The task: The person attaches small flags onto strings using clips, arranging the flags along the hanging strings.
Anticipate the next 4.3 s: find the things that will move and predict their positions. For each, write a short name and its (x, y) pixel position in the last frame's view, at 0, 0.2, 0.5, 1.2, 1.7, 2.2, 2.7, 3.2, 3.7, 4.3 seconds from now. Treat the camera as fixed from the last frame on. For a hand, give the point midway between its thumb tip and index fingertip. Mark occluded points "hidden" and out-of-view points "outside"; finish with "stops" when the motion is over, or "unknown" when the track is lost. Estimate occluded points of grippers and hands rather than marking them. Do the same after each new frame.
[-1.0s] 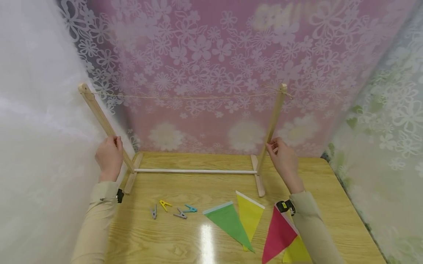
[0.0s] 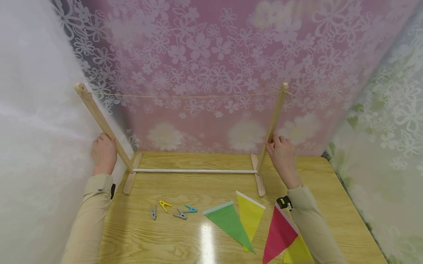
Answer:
wooden rack with string and white crossbar: (195, 171) (195, 171) (196, 171) (202, 171) (205, 172) (206, 171) (208, 172) (210, 172) (212, 172) (215, 172)
left hand: (115, 138) (115, 138) (115, 138) (123, 137) (126, 137) (129, 137) (131, 138) (134, 139) (137, 139) (140, 137)
right hand: (272, 143) (272, 142) (274, 143) (282, 144) (286, 143) (288, 144) (291, 144) (294, 145) (297, 144) (300, 144)

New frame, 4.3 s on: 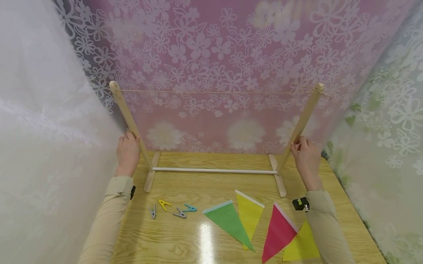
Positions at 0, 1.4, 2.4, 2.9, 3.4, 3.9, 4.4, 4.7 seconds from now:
wooden rack with string and white crossbar: (215, 171) (220, 171) (222, 171) (225, 171) (228, 171) stops
left hand: (140, 136) (147, 137) (150, 137) (152, 137) (157, 137) (160, 136) stops
right hand: (298, 143) (306, 145) (309, 145) (312, 145) (315, 144) (318, 144) stops

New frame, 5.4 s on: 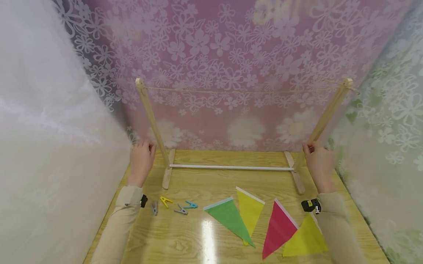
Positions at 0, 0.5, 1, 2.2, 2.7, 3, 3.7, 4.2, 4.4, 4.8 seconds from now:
green triangular flag: (229, 217) (229, 217) (229, 217) (228, 219) (227, 218) (226, 208) (222, 193) (216, 176) (211, 170) (206, 158)
gray clothespin: (155, 208) (155, 208) (155, 208) hidden hidden hidden (154, 186) (165, 180) (166, 175) (164, 162)
left hand: (159, 147) (158, 169) (157, 190) (159, 204) (157, 203) (155, 201) (163, 185) (170, 171) (171, 166) (169, 153)
right hand: (309, 146) (276, 156) (244, 178) (231, 201) (231, 199) (231, 192) (228, 179) (224, 163) (221, 156) (217, 144)

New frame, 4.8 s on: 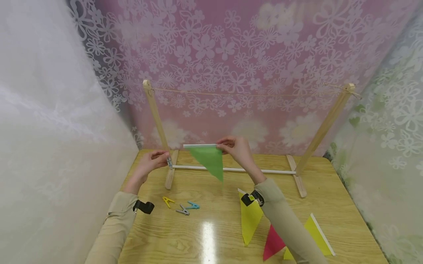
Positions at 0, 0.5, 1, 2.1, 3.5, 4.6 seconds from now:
green triangular flag: (210, 158) (204, 139) (198, 130) (187, 115) (185, 115) (183, 116)
gray clothespin: (169, 162) (163, 137) (157, 105) (168, 79) (175, 90) (176, 93)
left hand: (173, 153) (167, 128) (160, 95) (173, 68) (181, 80) (182, 83)
right hand: (221, 145) (219, 125) (213, 113) (203, 98) (202, 99) (201, 101)

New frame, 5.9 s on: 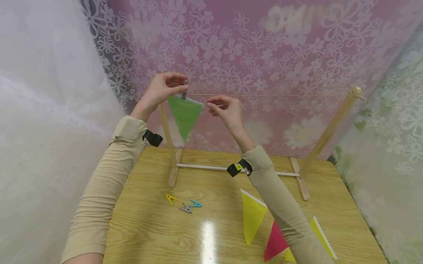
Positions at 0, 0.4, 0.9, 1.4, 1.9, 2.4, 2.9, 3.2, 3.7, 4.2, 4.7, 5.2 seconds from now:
left hand: (191, 83) (192, 84) (192, 85) (193, 84) (195, 86) (196, 91) (194, 86) (191, 83) (191, 84) stops

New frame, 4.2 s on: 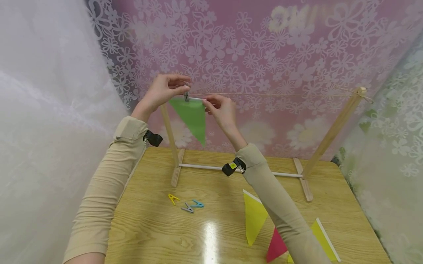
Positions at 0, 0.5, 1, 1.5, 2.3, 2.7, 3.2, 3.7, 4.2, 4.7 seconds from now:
left hand: (194, 85) (196, 87) (196, 86) (196, 84) (178, 93) (178, 126) (180, 163) (181, 190) (182, 199) (185, 200)
right hand: (208, 100) (208, 101) (212, 102) (212, 105) (230, 114) (252, 129) (267, 158) (271, 188) (270, 200) (271, 202)

